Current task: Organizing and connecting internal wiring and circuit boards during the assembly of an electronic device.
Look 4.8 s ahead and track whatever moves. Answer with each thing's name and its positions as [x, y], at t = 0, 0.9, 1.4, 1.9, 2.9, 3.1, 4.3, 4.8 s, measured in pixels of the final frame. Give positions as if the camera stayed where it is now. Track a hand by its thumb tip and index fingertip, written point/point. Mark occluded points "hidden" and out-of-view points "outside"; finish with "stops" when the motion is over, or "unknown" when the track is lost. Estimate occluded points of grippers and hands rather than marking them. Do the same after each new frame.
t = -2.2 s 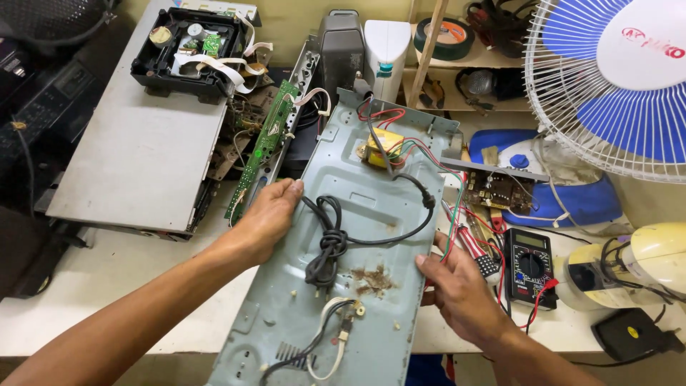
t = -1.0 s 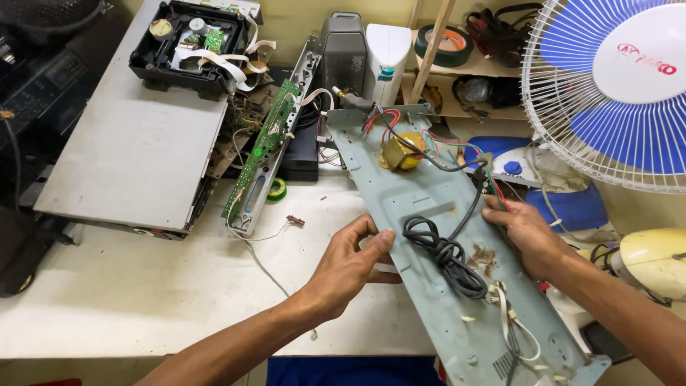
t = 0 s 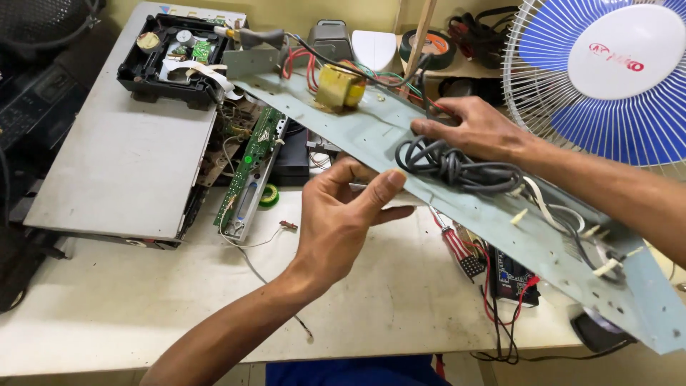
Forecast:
grey metal chassis with transformer and cord: [445, 172] [418, 151] [402, 173] [391, 225] [370, 300] [365, 308] [334, 308] [346, 299]
red and green wires with connector: [391, 81] [358, 72] [339, 98] [321, 150] [285, 236] [279, 243] [276, 235] [283, 218]
left hand: [399, 173]/[390, 188] [384, 170]/[378, 183] [368, 205]/[368, 215] [356, 265]/[359, 284] unknown
right hand: [415, 129]/[428, 133] [381, 109]/[394, 110] [374, 134]/[383, 123] [367, 180]/[368, 152] [345, 268]/[343, 237] [335, 274]/[335, 248] [313, 265]/[317, 246] [326, 210]/[330, 209]

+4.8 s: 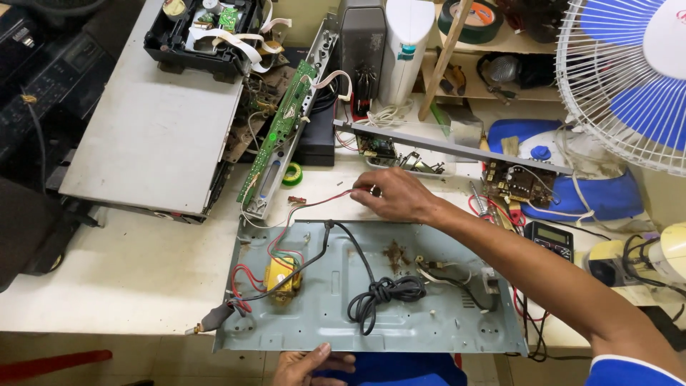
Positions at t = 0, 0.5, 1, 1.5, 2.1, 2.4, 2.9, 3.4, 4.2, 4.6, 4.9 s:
long grey metal panel with brown circuit board: [452, 148] [452, 148] [452, 148] [449, 150] [453, 149] [456, 150] [427, 168] [429, 195] [443, 205] [443, 208] [448, 210]
red and green wires with connector: [313, 204] [309, 208] [337, 198] stops
left hand: [329, 344]/[347, 353] outside/[342, 378] [286, 217]/[272, 174] [280, 197]/[269, 150] [280, 205]/[271, 150] [269, 224]/[259, 185] [313, 239]/[322, 208] [247, 244]/[259, 229] [281, 243]/[283, 238] [259, 242]/[253, 231] [247, 241]/[255, 204]
right hand: [353, 195]/[356, 193] [373, 204]/[369, 181] [397, 189]/[390, 175] [479, 165]/[479, 139] [493, 163]/[492, 157] [509, 150]/[500, 146] [499, 169]/[494, 161] [485, 195]/[474, 188] [495, 210]/[486, 197] [485, 212]/[473, 200] [487, 215]/[479, 203]

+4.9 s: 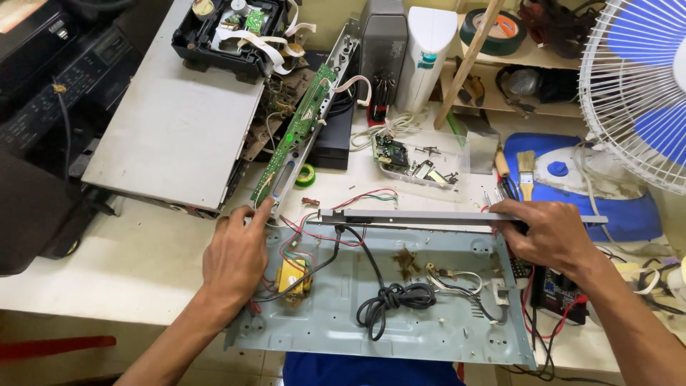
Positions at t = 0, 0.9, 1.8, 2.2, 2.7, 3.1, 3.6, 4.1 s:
long grey metal panel with brown circuit board: [459, 218] [457, 223] [459, 225] [458, 225] [455, 223] [459, 206] [468, 208] [470, 222]
long green circuit board with ribbon cable: [295, 132] [310, 111] outside outside [343, 36] [342, 45] [328, 53] [310, 80]
left hand: [258, 236]/[268, 200] [275, 161]/[277, 126] outside [302, 28]/[305, 22] [313, 72]/[318, 77] [313, 88]/[319, 90] [303, 85]/[309, 93] [319, 123]/[331, 138]
right hand: [499, 225]/[490, 212] [510, 232]/[497, 218] [517, 239]/[502, 221] [512, 240]/[498, 222] [504, 234]/[492, 216] [505, 215]/[491, 199] [522, 223]/[513, 205] [535, 233]/[528, 213]

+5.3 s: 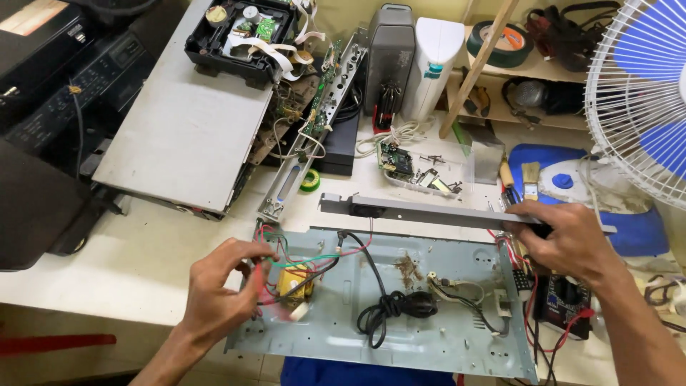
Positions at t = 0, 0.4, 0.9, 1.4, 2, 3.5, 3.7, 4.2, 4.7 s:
grey metal chassis with transformer and cord: [381, 302] [381, 302] [381, 302] [381, 302] [381, 302] [381, 302] [381, 302] [381, 302] [396, 304]
long grey metal panel with brown circuit board: [463, 217] [435, 212] [420, 219] [410, 222] [400, 216] [402, 212] [400, 217] [399, 224] [393, 226]
red and green wires with connector: [268, 273] [201, 281] [212, 279] [214, 312] [206, 292] [198, 285] [197, 283] [199, 276] [228, 268]
left hand: [268, 264]/[275, 255] [231, 271]/[240, 269] [248, 275]/[259, 262] [247, 305]/[260, 293] [251, 290]/[254, 282] [246, 279]/[239, 282] [243, 279]/[238, 276] [247, 258]/[244, 248] [263, 246]/[259, 220]
right hand: [515, 230]/[506, 213] [470, 217]/[463, 206] [453, 225]/[447, 211] [447, 224]/[437, 212] [438, 214]/[426, 207] [436, 212]/[425, 203] [436, 218]/[425, 208] [438, 228]/[426, 216] [431, 229]/[432, 222]

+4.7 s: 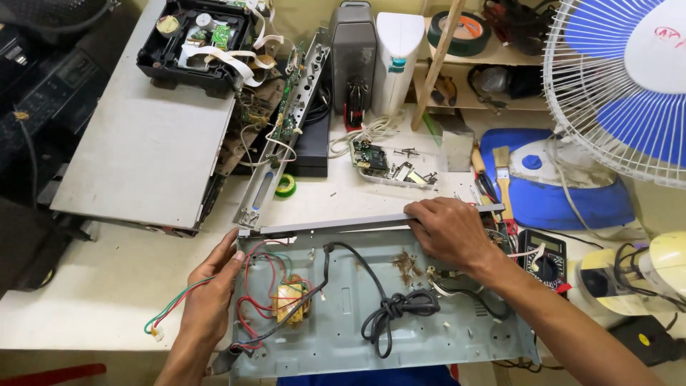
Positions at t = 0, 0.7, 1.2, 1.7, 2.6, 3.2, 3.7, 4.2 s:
red and green wires with connector: [198, 284] [201, 280] [201, 282] [202, 280] [204, 280] [205, 276] [206, 275] [203, 271]
left hand: [241, 256]/[235, 229] [244, 252]/[239, 225] [243, 253]/[239, 225] [245, 251]/[241, 226] [246, 251]/[239, 227] [238, 244]/[239, 232] stops
right hand: [410, 222]/[410, 214] [454, 221]/[444, 206] [460, 222]/[450, 208] [464, 229]/[452, 213] [514, 231]/[495, 207] [506, 235]/[503, 215] stops

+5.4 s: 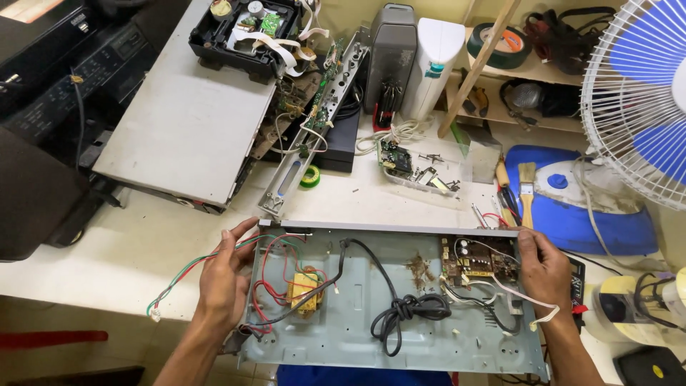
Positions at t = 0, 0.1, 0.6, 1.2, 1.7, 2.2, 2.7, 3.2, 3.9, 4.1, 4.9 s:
long grey metal panel with brown circuit board: [389, 228] [390, 228] [388, 229] [389, 229] [388, 229] [405, 233] [406, 233] [412, 232] [416, 232] [414, 230] [388, 225]
red and green wires with connector: [204, 258] [203, 257] [215, 239] [206, 239] [210, 243] stops
left hand: [225, 229]/[256, 217] [229, 233]/[255, 221] [256, 230]/[263, 215] [235, 228]/[253, 236] [263, 245]/[255, 240] [266, 256]/[255, 245] [268, 255]/[255, 244] [268, 252]/[255, 242] [268, 253]/[256, 242] [267, 250]/[254, 241] [257, 251]/[246, 242]
right hand: [524, 231]/[514, 230] [523, 232]/[511, 231] [523, 232]/[507, 236] [522, 232]/[506, 236] [406, 229]/[397, 206] [319, 240]/[329, 229] [318, 242]/[333, 235] [315, 266]/[336, 240] [313, 262]/[336, 238] [314, 257]/[336, 237] [358, 233]/[355, 230]

